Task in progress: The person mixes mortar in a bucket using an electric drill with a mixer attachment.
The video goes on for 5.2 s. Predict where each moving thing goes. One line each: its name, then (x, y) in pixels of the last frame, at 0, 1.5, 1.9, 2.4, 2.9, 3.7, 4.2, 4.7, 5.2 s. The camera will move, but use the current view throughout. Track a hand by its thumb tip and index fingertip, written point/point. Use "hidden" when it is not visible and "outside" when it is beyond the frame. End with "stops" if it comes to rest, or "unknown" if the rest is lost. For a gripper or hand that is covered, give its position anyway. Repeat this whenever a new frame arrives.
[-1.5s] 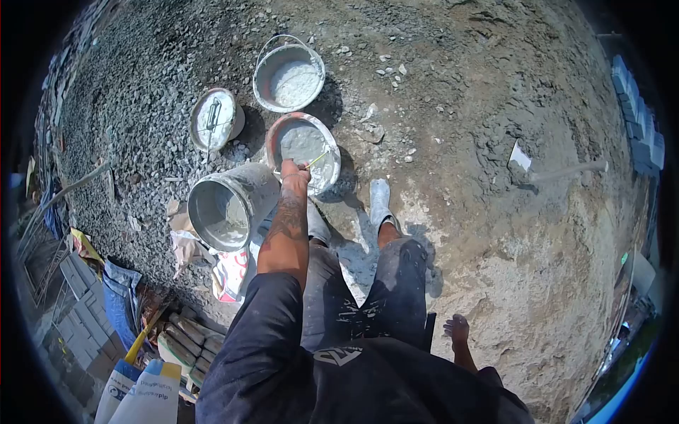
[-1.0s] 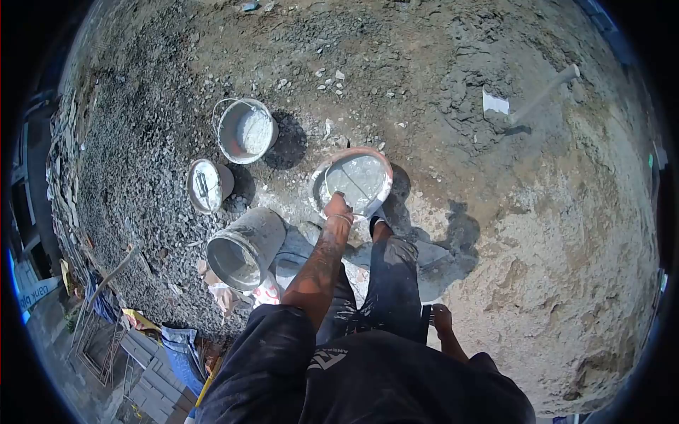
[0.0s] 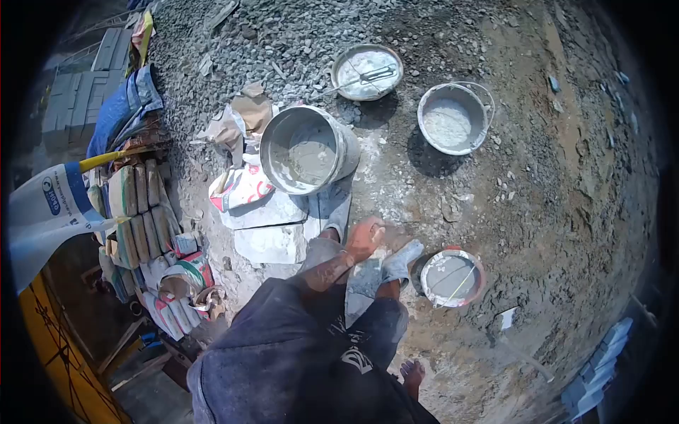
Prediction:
red electric drill with mixer paddle: (355, 82) (258, 106) (203, 236) (352, 376) (385, 335) (412, 338) (412, 337) (409, 343) (421, 334)
left hand: (389, 236)/(386, 232) (261, 125)/(253, 112) (216, 229)/(198, 213) (317, 336)/(312, 317) (371, 334)/(373, 316) (422, 334)/(418, 336) (419, 325)/(416, 328) (415, 330)/(411, 331) (430, 321)/(427, 326)
right hand: (413, 361)/(413, 359) (385, 339)/(383, 341) (399, 324)/(403, 321) (448, 314)/(461, 323) (329, 347)/(364, 336) (392, 349)/(400, 346) (391, 346)/(399, 345) (387, 353)/(392, 352) (399, 345)/(407, 344)

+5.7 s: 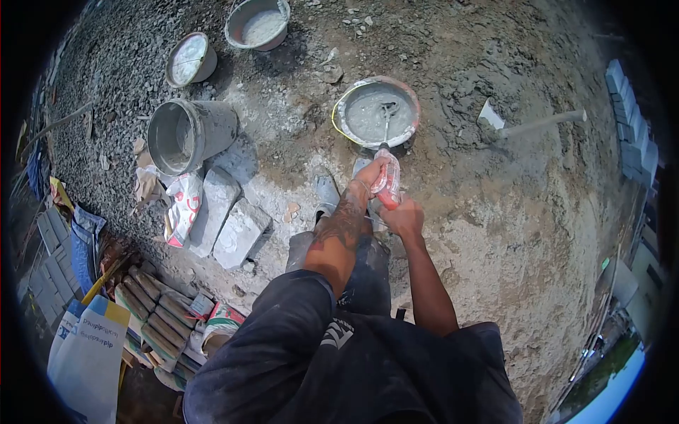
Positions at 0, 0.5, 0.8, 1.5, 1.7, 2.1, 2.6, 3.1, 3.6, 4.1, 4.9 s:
red electric drill with mixer paddle: (387, 176) (387, 197) (382, 203) (367, 190) (371, 193) (390, 193) (397, 181) (396, 194) (375, 187) (398, 163) (389, 181)
left hand: (388, 157)/(395, 165) (386, 183)/(392, 189) (378, 190)/(381, 198) (366, 176)/(373, 183) (368, 178)/(375, 186) (388, 175)/(390, 189) (401, 166)/(403, 172) (398, 180)/(398, 187) (379, 169)/(382, 178) (401, 144)/(404, 148) (391, 162)/(393, 168)
right hand: (383, 206)/(397, 204) (384, 229)/(398, 218) (378, 236)/(392, 224) (369, 222)/(383, 214) (369, 224)/(383, 217) (389, 225)/(404, 216) (391, 211)/(407, 207) (390, 222)/(401, 220) (374, 216)/(387, 209) (397, 192)/(410, 186) (388, 210)/(401, 205)

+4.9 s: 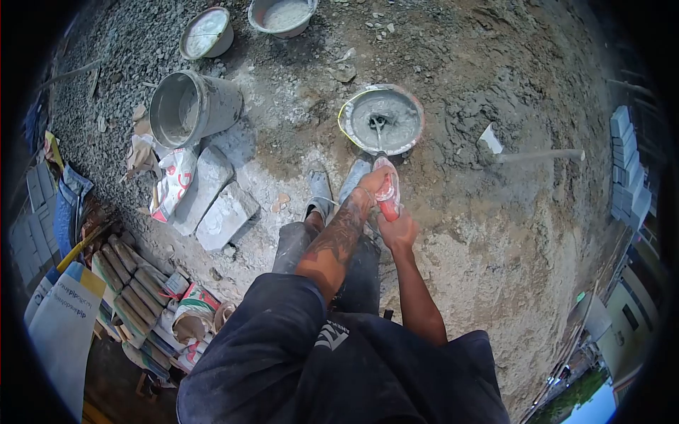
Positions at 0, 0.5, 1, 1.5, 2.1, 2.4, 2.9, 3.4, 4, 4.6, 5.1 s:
red mortar bucket with yellow handle: (382, 120) (382, 120) (382, 120) (382, 120) (382, 120) (382, 120) (382, 120) (382, 120) (382, 120) (380, 122) (340, 149)
red electric drill with mixer paddle: (386, 188) (403, 176) (379, 204) (398, 176) (381, 192) (350, 202) (275, 230) (194, 257) (217, 210) stops
left hand: (391, 170)/(392, 176) (407, 158)/(408, 162) (384, 187)/(384, 196) (405, 157)/(406, 164) (384, 172)/(385, 180) (361, 188)/(354, 197) (272, 258)/(264, 223) (203, 272)/(177, 252) (225, 214)/(207, 208) (274, 257)/(258, 254) (372, 299)/(369, 302)
right hand: (382, 216)/(394, 213) (394, 200)/(406, 201) (371, 241)/(387, 233) (394, 206)/(403, 203) (375, 227)/(387, 223) (329, 247)/(351, 231) (278, 287)/(283, 265) (397, 248)/(410, 241) (428, 230)/(435, 226) (355, 122)/(367, 129) (341, 150)/(348, 153)

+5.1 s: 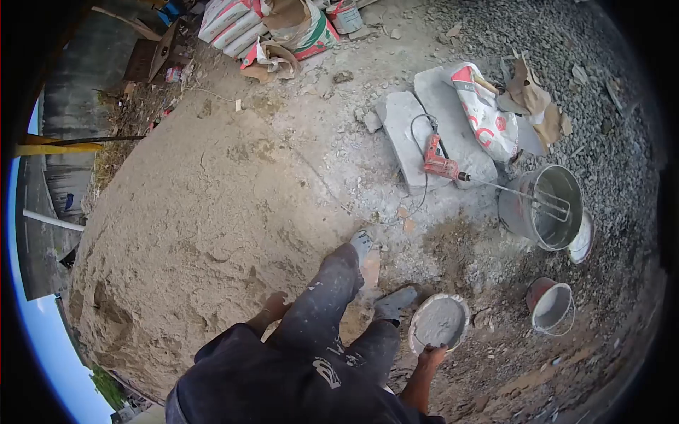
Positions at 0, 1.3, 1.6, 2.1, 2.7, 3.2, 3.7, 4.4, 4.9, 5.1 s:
red mortar bucket with yellow handle: (439, 324) (345, 40) (354, 38) stops
trowel with wooden handle: hidden (292, 33) (292, 33) (292, 32) (279, 30) (292, 14) (295, 20) (292, 27) (277, 32) (302, 27)
left hand: (293, 309)/(286, 298) (228, 199)/(227, 207) (203, 149)/(200, 159) (220, 7)/(220, 2) outside stops
right hand: (445, 344)/(438, 343) (344, 34)/(351, 40) (357, 28)/(367, 31) (285, 39)/(298, 42) (269, 31)/(273, 37) (277, 22)/(286, 24) (278, 27)/(286, 30) (276, 32)/(282, 35) (267, 26)/(268, 34) (282, 25)/(285, 32)

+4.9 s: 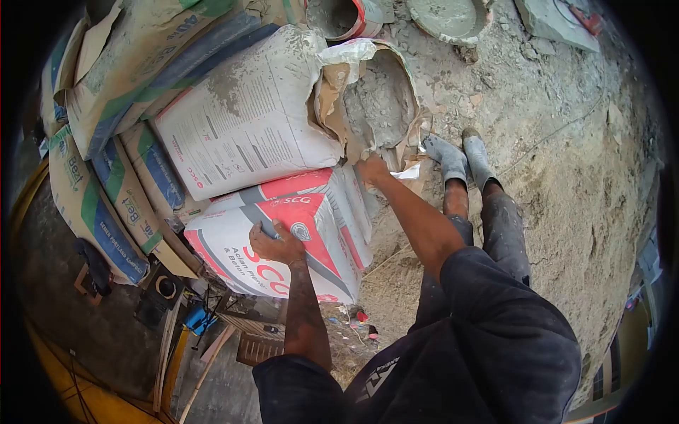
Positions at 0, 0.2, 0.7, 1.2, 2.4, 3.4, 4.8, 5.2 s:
trowel with wooden handle: (366, 138) (380, 85) (402, 109) (370, 115) (389, 113) (466, 24) (391, 132) (385, 124)
right hand: (357, 156)/(370, 154) (368, 123)/(381, 120) (397, 137)/(408, 135) (364, 119)/(375, 118) (420, 139)/(423, 133) (478, 40)/(483, 47) (394, 140)/(403, 145) (378, 110)/(386, 112)

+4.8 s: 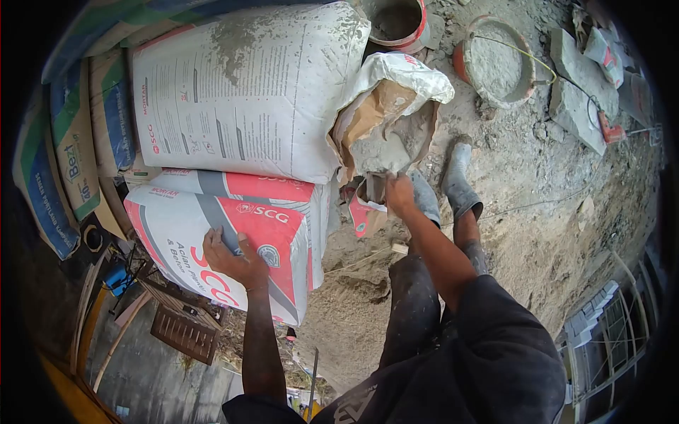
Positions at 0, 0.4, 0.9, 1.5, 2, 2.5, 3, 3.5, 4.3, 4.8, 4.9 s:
trowel with wooden handle: (388, 161) (387, 151) (385, 138) (397, 142) (502, 125) (511, 87) (518, 85) (502, 79) (405, 155) hidden hidden
left hand: (241, 233)/(220, 229) (244, 231)/(222, 226) (240, 233)/(221, 227) (240, 234)/(222, 230) (282, 266)/(254, 270) (412, 323)/(401, 316) (421, 318)/(410, 313) (419, 317)/(409, 313) (406, 298)/(394, 294) (532, 133)/(531, 94) (541, 101)/(542, 61)
right hand: (389, 172)/(394, 178) (384, 133)/(389, 137) (387, 140)/(393, 142) (422, 174)/(425, 169) (519, 163)/(515, 158) (516, 107)/(513, 111) (519, 104)/(514, 113) (509, 91)/(503, 98) (417, 188)/(420, 173) (559, 230)/(556, 227) (557, 251)/(553, 251)

